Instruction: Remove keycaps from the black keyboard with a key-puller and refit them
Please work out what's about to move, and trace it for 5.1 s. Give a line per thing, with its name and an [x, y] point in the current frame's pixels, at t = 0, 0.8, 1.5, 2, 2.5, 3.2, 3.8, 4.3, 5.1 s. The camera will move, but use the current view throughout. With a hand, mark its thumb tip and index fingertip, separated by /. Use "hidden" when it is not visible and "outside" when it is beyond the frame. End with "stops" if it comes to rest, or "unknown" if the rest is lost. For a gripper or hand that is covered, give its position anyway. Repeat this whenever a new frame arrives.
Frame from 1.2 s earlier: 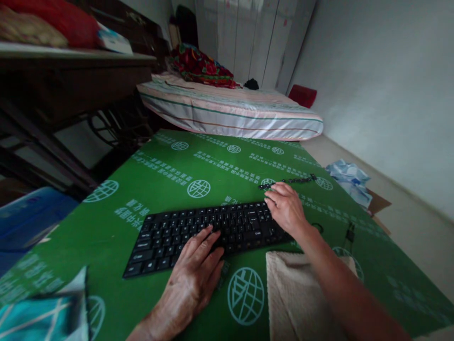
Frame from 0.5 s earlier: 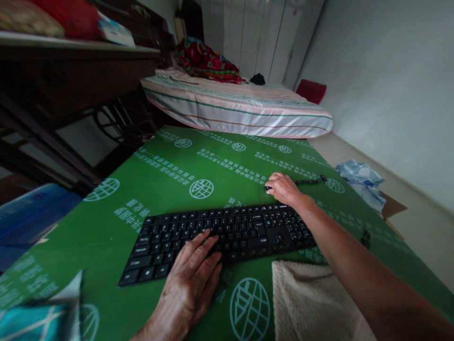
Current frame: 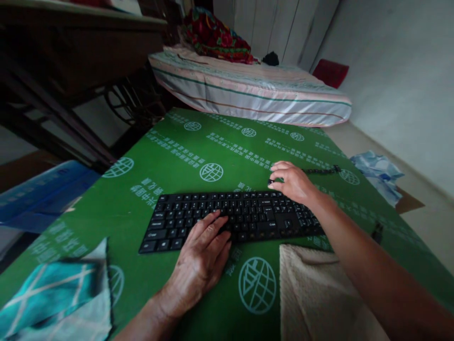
black keycap: [270, 181] [253, 222] [252, 228] [252, 231] hidden hidden hidden hidden hidden
black keycap: hidden [284, 175] [284, 175] [284, 175] [284, 175] [284, 175] [284, 175] [285, 173] [277, 187]
left hand: [226, 244]/[231, 236] [241, 252]/[253, 240] [242, 250]/[253, 238] [245, 251]/[254, 240] [246, 251]/[256, 238] [247, 249]/[257, 237] [242, 246]/[255, 235] stops
right hand: [270, 187]/[269, 185] [255, 237]/[254, 236] [257, 241]/[253, 235] [258, 249]/[253, 235] [266, 239]/[262, 229] [278, 226]/[271, 222] [290, 198]/[283, 197] [286, 177]/[284, 176] [275, 190]/[273, 189]

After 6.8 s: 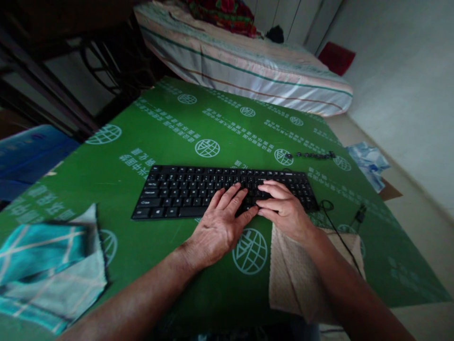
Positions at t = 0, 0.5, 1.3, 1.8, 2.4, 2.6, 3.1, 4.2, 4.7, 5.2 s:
left hand: [240, 219]/[256, 209] [240, 220]/[256, 210] [244, 221]/[256, 212] [241, 220]/[252, 210] [234, 218]/[242, 207] [234, 217]/[242, 206] [231, 216]/[237, 202] [246, 212]/[256, 207] stops
right hand: [259, 209]/[254, 205] [261, 209]/[254, 206] [257, 220]/[253, 209] [261, 218]/[257, 210] [265, 214]/[260, 205] [282, 203]/[276, 193] [287, 200]/[280, 191] [288, 195]/[279, 189] [287, 192]/[279, 186] [289, 157]/[284, 156]

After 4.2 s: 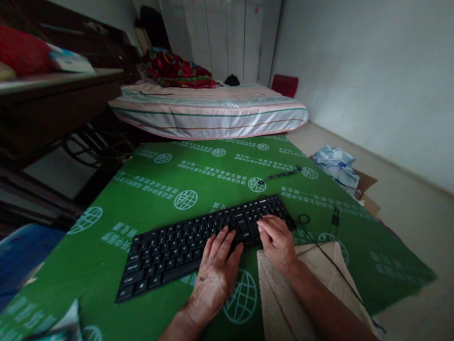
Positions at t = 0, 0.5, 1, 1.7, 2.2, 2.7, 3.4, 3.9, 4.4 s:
black keycap: [261, 183] [261, 183] [261, 183] [259, 182] [246, 227] [246, 243] [246, 270] [251, 245] [249, 244]
left hand: [233, 256]/[242, 247] [233, 256]/[242, 246] [232, 256]/[242, 247] [231, 258]/[239, 245] [231, 260]/[237, 247] [245, 273]/[246, 286] [244, 270]/[247, 284] [247, 273]/[251, 281] [241, 270]/[249, 259]
right hand: [265, 227]/[255, 224] [263, 225]/[254, 222] [264, 186]/[260, 186] [263, 185]/[262, 187] [249, 229]/[247, 230] [245, 276]/[242, 281] [251, 273]/[247, 275] [257, 246]/[251, 243] [256, 245]/[250, 243]

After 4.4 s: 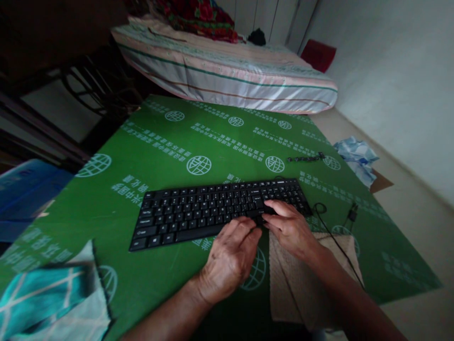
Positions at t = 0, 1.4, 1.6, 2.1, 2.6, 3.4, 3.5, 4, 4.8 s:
left hand: [253, 242]/[262, 233] [252, 235]/[261, 223] [253, 234]/[261, 221] [254, 234]/[260, 218] [255, 233]/[260, 219] [255, 233]/[260, 220] [255, 233]/[260, 219] [257, 223]/[258, 219] [260, 221]/[260, 220]

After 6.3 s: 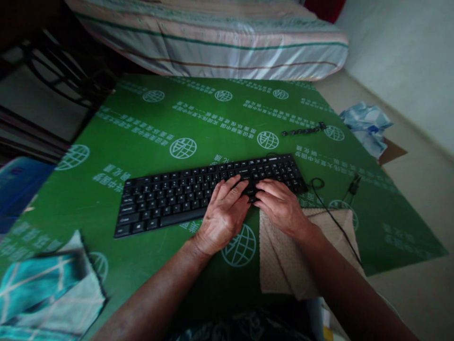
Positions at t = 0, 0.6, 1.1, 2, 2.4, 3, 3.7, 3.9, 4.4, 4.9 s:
left hand: [246, 205]/[250, 203] [248, 204]/[250, 202] [246, 207]/[252, 203] [245, 211]/[254, 202] [246, 211]/[254, 200] [247, 211]/[251, 198] [246, 211]/[251, 194] [240, 205]/[237, 188] [211, 216]/[203, 193] [203, 215]/[195, 195]
right hand: [255, 203]/[253, 201] [256, 202]/[256, 202] [257, 203]/[253, 199] [275, 197]/[261, 192] [279, 193]/[266, 189] [281, 191]/[268, 187] [282, 190]/[268, 187] [287, 188]/[274, 184] [303, 176]/[300, 167] [291, 175]/[290, 167]

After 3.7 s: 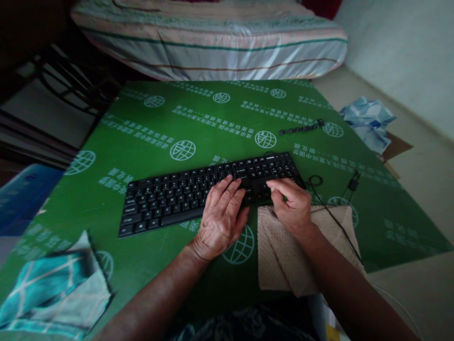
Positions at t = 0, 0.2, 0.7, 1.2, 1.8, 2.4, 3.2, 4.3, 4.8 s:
black keyboard: [214, 191] [214, 191] [214, 191] [206, 194] [198, 182] [198, 181] [195, 183] stops
left hand: [244, 209]/[247, 193] [237, 204]/[233, 187] [209, 215]/[201, 193] [202, 215]/[193, 195] [194, 203]/[186, 184] [195, 201]/[185, 182] [193, 200]/[185, 181] [228, 188]/[227, 172] [229, 188]/[226, 173]
right hand: [278, 189]/[264, 186] [283, 186]/[270, 182] [299, 174]/[296, 165] [288, 174]/[287, 166] [278, 171]/[276, 164] [280, 169]/[276, 163] [282, 167]/[279, 160] [302, 164]/[291, 159] [293, 164]/[286, 161]

